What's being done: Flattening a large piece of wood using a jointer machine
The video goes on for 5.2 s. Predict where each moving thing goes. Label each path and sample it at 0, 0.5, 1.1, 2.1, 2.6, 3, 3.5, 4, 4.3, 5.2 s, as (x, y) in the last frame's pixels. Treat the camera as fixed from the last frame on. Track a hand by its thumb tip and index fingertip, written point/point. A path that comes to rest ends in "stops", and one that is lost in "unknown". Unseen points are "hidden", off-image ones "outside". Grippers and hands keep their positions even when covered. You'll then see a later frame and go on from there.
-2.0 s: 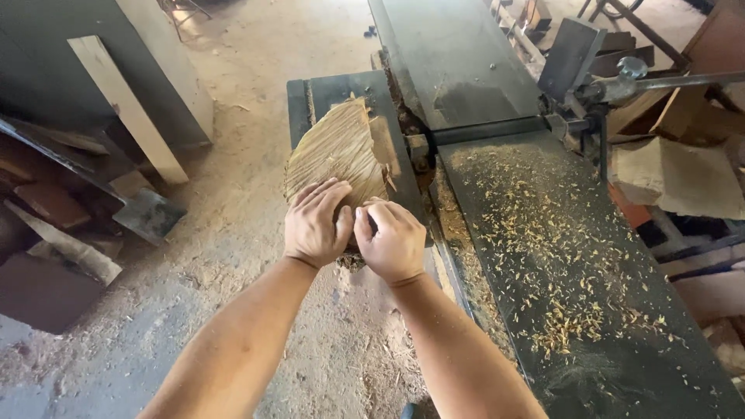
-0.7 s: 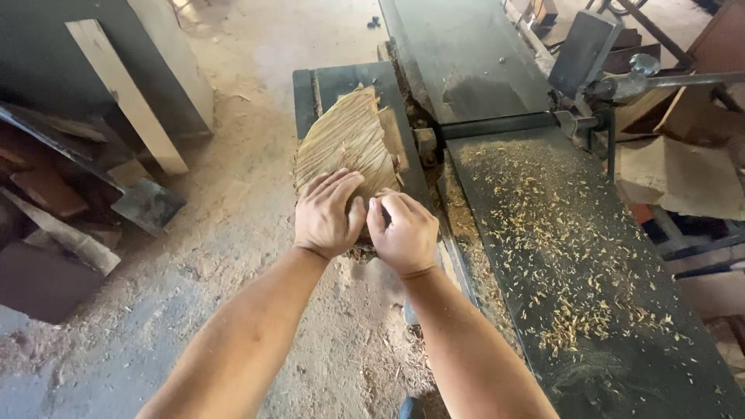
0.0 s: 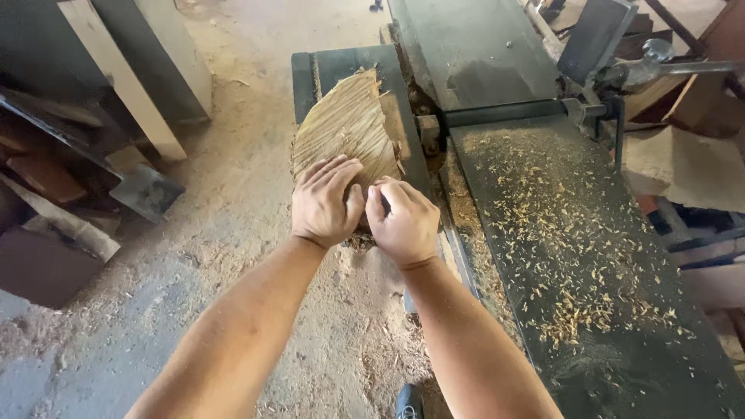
half-round wood slab with bark edge: (347, 148) (353, 149) (355, 144) (351, 144) (339, 142) (331, 147) (332, 144) (357, 130) (370, 104) (372, 101)
left hand: (358, 186)/(362, 168) (360, 186)/(365, 168) (360, 184)/(365, 168) (358, 182)/(363, 166) (354, 184)/(357, 167) (352, 184)/(353, 167) (354, 183)/(355, 165) (363, 170)/(370, 160) (366, 156)/(375, 143) (395, 215)/(391, 154)
right hand: (375, 188)/(377, 196) (377, 186)/(378, 195) (377, 184)/(378, 194) (376, 182)/(377, 190) (369, 183)/(369, 188) (365, 184)/(364, 187) (366, 182)/(366, 185) (379, 166)/(380, 181) (388, 160)/(383, 170) (397, 151)/(393, 142)

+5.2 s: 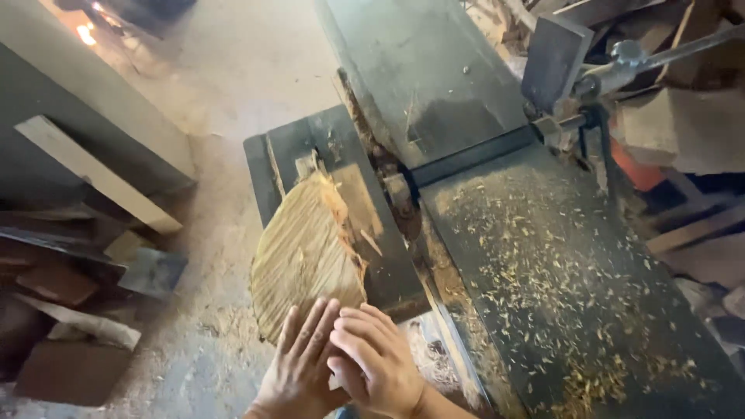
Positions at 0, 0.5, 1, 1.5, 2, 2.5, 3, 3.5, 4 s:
half-round wood slab with bark edge: (309, 268) (312, 248) (312, 236) (310, 237) (308, 241) (309, 238) (309, 242) (309, 238) (310, 235)
left hand: (362, 374)/(343, 315) (346, 326)/(348, 294) (343, 309)/(346, 284) (343, 303)/(349, 281) (341, 299)/(347, 279) stops
right hand: (337, 354)/(334, 333) (336, 343)/(329, 327) (340, 327)/(327, 319) (341, 318)/(325, 305) (340, 328)/(325, 308) (331, 318)/(316, 298) (342, 333)/(325, 312) (343, 331)/(324, 310) (342, 325)/(323, 306)

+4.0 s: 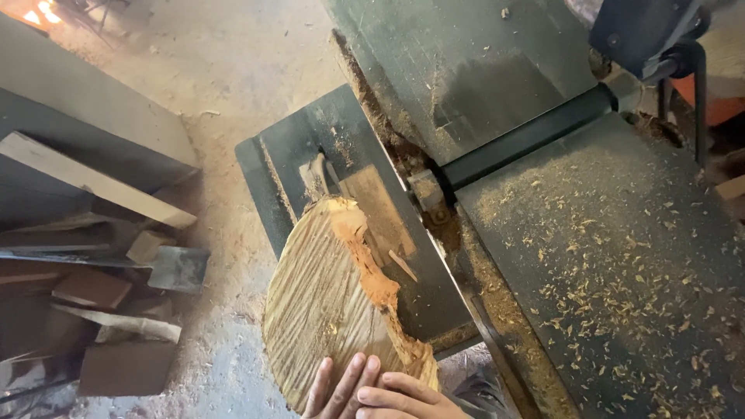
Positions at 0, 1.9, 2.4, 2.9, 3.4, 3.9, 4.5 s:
half-round wood slab with bark edge: (331, 308) hidden hidden (332, 306) (333, 303) (326, 330) (316, 417)

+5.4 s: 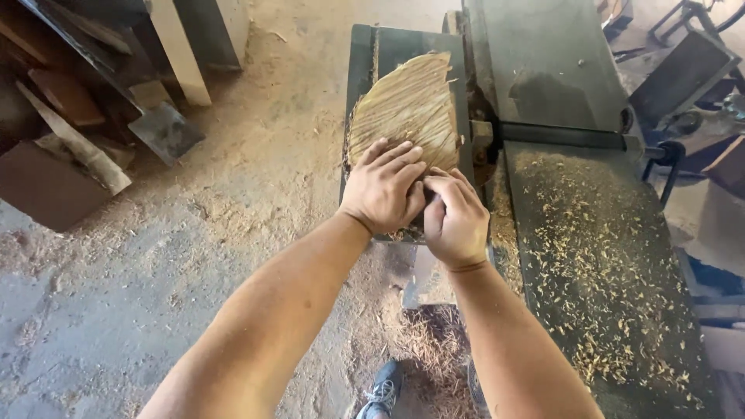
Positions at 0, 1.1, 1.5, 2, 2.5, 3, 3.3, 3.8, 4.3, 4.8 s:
right hand: (441, 189)/(424, 181) (437, 190)/(419, 183) (438, 188)/(419, 183) (436, 186)/(420, 179) (462, 172)/(469, 158) (463, 171)/(463, 160) stops

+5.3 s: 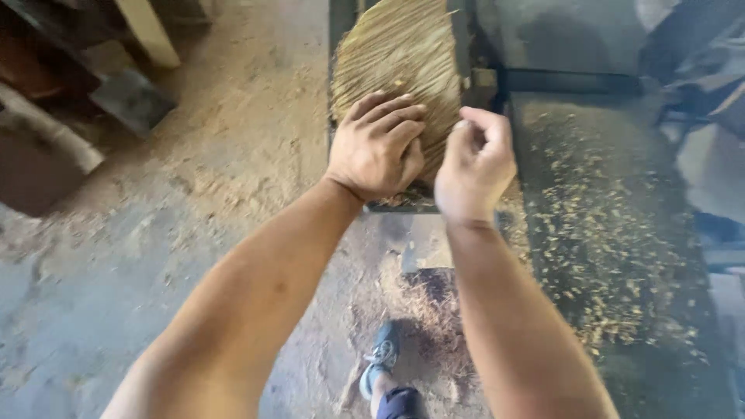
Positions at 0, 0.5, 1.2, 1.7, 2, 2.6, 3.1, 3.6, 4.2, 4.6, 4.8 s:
half-round wood slab with bark edge: (397, 81) (408, 71) (416, 68) (422, 62) (423, 63) (414, 72) (412, 70) (408, 73) stops
left hand: (418, 141)/(424, 132) (427, 134)/(436, 123) (433, 129)/(444, 121) (434, 129)/(443, 120) (436, 130)/(445, 119) (434, 129)/(443, 121) (432, 130)/(438, 120) (428, 131)/(434, 121) (424, 129)/(430, 120) stops
right hand: (469, 124)/(466, 113) (473, 118)/(472, 105) (478, 114)/(478, 102) (479, 114)/(477, 100) (482, 116)/(481, 100) (477, 115)/(478, 102) (476, 113)/(475, 103) (473, 114)/(471, 103) stops

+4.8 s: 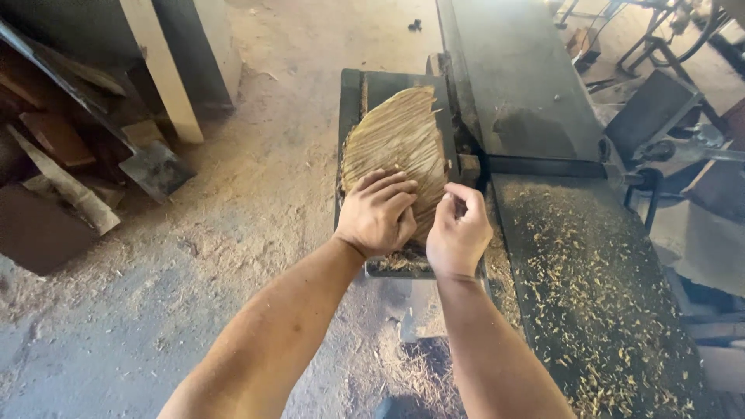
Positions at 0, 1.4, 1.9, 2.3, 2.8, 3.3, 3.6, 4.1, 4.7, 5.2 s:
half-round wood slab with bark edge: (396, 164) (389, 161) (390, 161) (399, 162) (404, 160) (405, 160) (405, 158) (404, 161) (419, 158) (418, 167)
left hand: (411, 207)/(416, 201) (408, 206)/(410, 201) (409, 205)/(411, 200) (412, 206)/(417, 200) (419, 205)/(424, 198) (417, 204)/(421, 199) (418, 205)/(423, 199) (426, 209)/(433, 183) (432, 216)/(440, 186) (423, 179)/(414, 159)
right hand: (453, 196)/(449, 186) (451, 196)/(446, 184) (448, 194)/(445, 183) (448, 196)/(448, 184) (450, 195)/(449, 182) (451, 194)/(450, 180) (451, 192)/(451, 180) (450, 200)/(451, 184) (452, 208)/(455, 191) (461, 206)/(466, 191)

